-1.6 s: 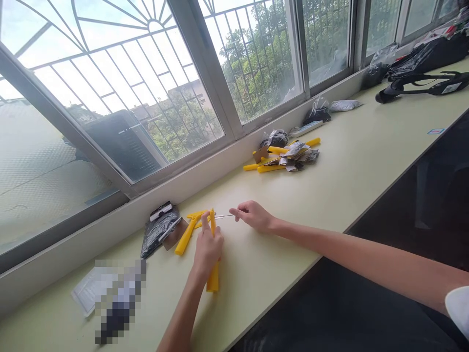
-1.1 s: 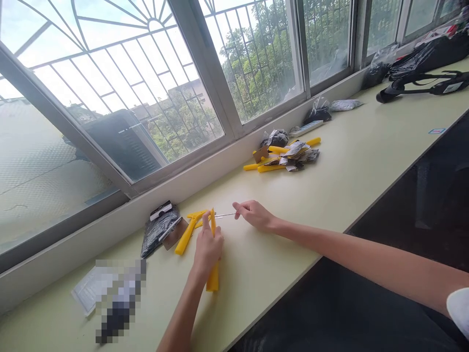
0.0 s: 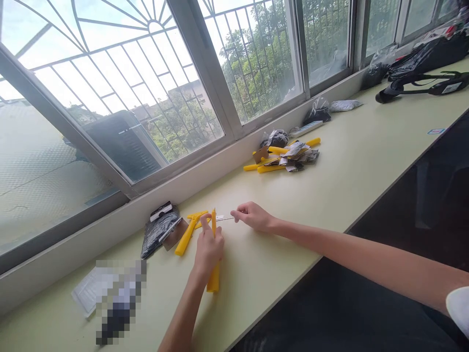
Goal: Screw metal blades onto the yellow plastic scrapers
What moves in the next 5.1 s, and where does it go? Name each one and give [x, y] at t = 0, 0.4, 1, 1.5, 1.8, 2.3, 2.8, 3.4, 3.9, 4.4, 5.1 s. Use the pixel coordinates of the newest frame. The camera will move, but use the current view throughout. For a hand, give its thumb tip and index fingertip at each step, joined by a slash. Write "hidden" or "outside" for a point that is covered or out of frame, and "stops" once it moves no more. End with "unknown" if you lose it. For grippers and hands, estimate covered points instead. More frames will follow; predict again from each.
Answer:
small metal screwdriver: [229, 218] [228, 214] [228, 215] [228, 214] [229, 214] [238, 214] [238, 210] [236, 209] [249, 204] [240, 215] [240, 215]
yellow plastic scraper: [214, 254] [213, 255] [214, 254] [214, 253] [214, 253] [205, 251] [202, 247] [201, 230] hidden hidden hidden
yellow plastic clamp plate: hidden hidden hidden hidden hidden [223, 221] [223, 221] [223, 221] [222, 217] [219, 216] [214, 214]
thin metal blade: hidden hidden hidden hidden hidden [219, 217] [219, 217] [219, 217] [217, 213] [215, 211] [212, 210]
left hand: [219, 227]/[214, 218] [218, 227]/[213, 217] [218, 227]/[212, 217] [219, 226]/[211, 216] [218, 226]/[212, 219] [210, 225]/[207, 220] [207, 223]/[204, 218] [204, 229]/[199, 223] [222, 219]/[221, 211] unknown
right hand: [230, 212]/[238, 222] [230, 213]/[236, 217] [230, 212]/[236, 217] [230, 212]/[237, 217] [231, 211]/[237, 216] [243, 211]/[246, 215] [240, 208]/[244, 213] [240, 207]/[241, 211] [252, 208]/[253, 206] [245, 218]/[247, 220] [245, 219]/[246, 218]

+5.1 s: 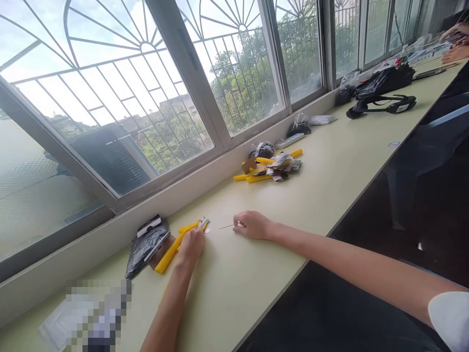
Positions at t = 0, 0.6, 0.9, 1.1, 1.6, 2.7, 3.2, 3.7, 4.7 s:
small metal screwdriver: [231, 226] [225, 220] [197, 221] [194, 208] [255, 184] [263, 175] hidden hidden hidden
yellow plastic scraper: hidden hidden hidden hidden hidden hidden hidden [228, 180] [224, 256]
printed cardboard packaging sleeve: [249, 165] [249, 165] [249, 165] [249, 165] [249, 165] [249, 165] [247, 167] [239, 179] [241, 245]
left hand: [201, 232]/[203, 237] [200, 230]/[197, 230] [200, 261]/[190, 252] [201, 257]/[186, 247] [250, 234]/[247, 215] [164, 228]/[144, 223] [227, 247]/[230, 236] [216, 239]/[207, 224] [244, 244]/[245, 245]
right hand: [235, 229]/[237, 229] [230, 224]/[231, 225] [210, 230]/[205, 229] [198, 215]/[195, 219] [254, 184]/[258, 191] [267, 180]/[267, 175] [247, 176]/[251, 180] [238, 168]/[246, 172] [238, 231]/[235, 245]

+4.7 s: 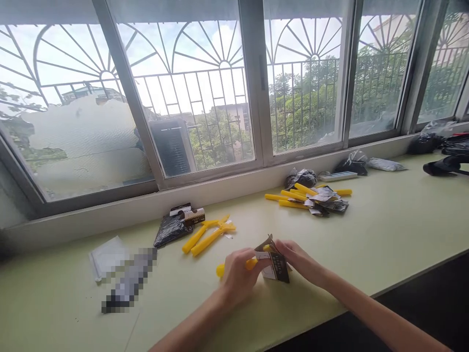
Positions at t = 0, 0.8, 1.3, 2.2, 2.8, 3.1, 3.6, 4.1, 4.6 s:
small metal screwdriver: hidden [291, 248] [297, 240] [309, 226] [298, 222] [304, 217] [357, 242] [340, 247] [330, 248]
yellow plastic scraper: [248, 263] [259, 253] [264, 254] [273, 244] [265, 242] [269, 233] [312, 248] [304, 251] [296, 252]
printed cardboard packaging sleeve: [273, 261] [267, 248] [264, 267] [255, 248] [247, 253] [247, 251] [203, 220] [191, 213] [166, 217]
black plastic bag: [172, 228] [172, 228] [172, 228] [172, 228] [172, 228] [172, 228] [172, 228] [172, 224] [180, 222]
left hand: [271, 262]/[268, 263] [259, 251]/[264, 257] [271, 264]/[264, 239] [249, 248]/[248, 247] [237, 257]/[246, 255] [236, 256]/[241, 255] [190, 229]/[196, 231] [197, 217]/[199, 211] [179, 211]/[171, 206]
right hand: [271, 246]/[260, 258] [281, 248]/[279, 255] [273, 253]/[275, 263] [297, 235]/[298, 243] [288, 228]/[288, 235] [293, 218]/[293, 224] [338, 241]/[336, 248] [328, 250]/[329, 255] [319, 252]/[320, 259]

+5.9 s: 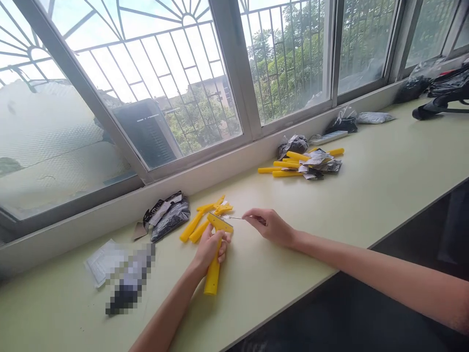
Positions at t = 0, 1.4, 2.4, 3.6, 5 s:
yellow plastic scraper: [215, 256] [219, 250] stops
right hand: [247, 219]/[243, 222] [244, 222]/[253, 232] [248, 220]/[247, 224] [244, 217]/[250, 224] [250, 219]/[246, 221]

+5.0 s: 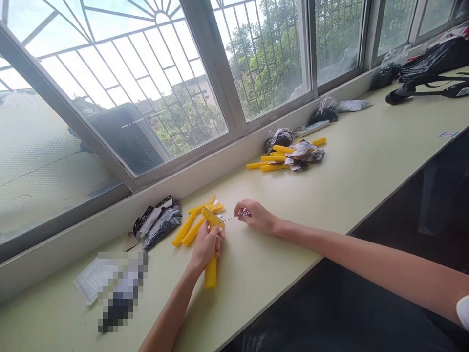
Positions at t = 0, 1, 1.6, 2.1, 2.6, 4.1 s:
right hand: [240, 216]/[236, 219] [232, 213]/[243, 227] [235, 216]/[242, 222] [237, 217]/[236, 218] [236, 218]/[234, 219] [236, 214]/[245, 223]

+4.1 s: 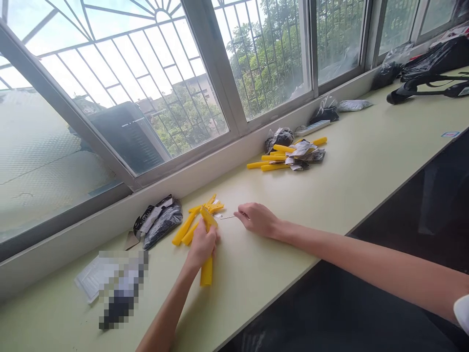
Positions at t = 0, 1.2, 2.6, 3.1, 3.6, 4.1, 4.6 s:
small metal screwdriver: [231, 217] [232, 216] [232, 211] [232, 212] [232, 212] [231, 212] [232, 207]
yellow plastic scraper: [207, 247] [217, 255] [217, 254] stops
left hand: [217, 228]/[214, 226] [227, 229]/[219, 218] [226, 229]/[219, 217] [225, 227]/[216, 215] stops
right hand: [236, 214]/[245, 223] [234, 216]/[235, 222] [232, 208]/[237, 213] [234, 206]/[235, 213] [233, 205]/[238, 214] [233, 206]/[238, 213] [231, 209]/[234, 211]

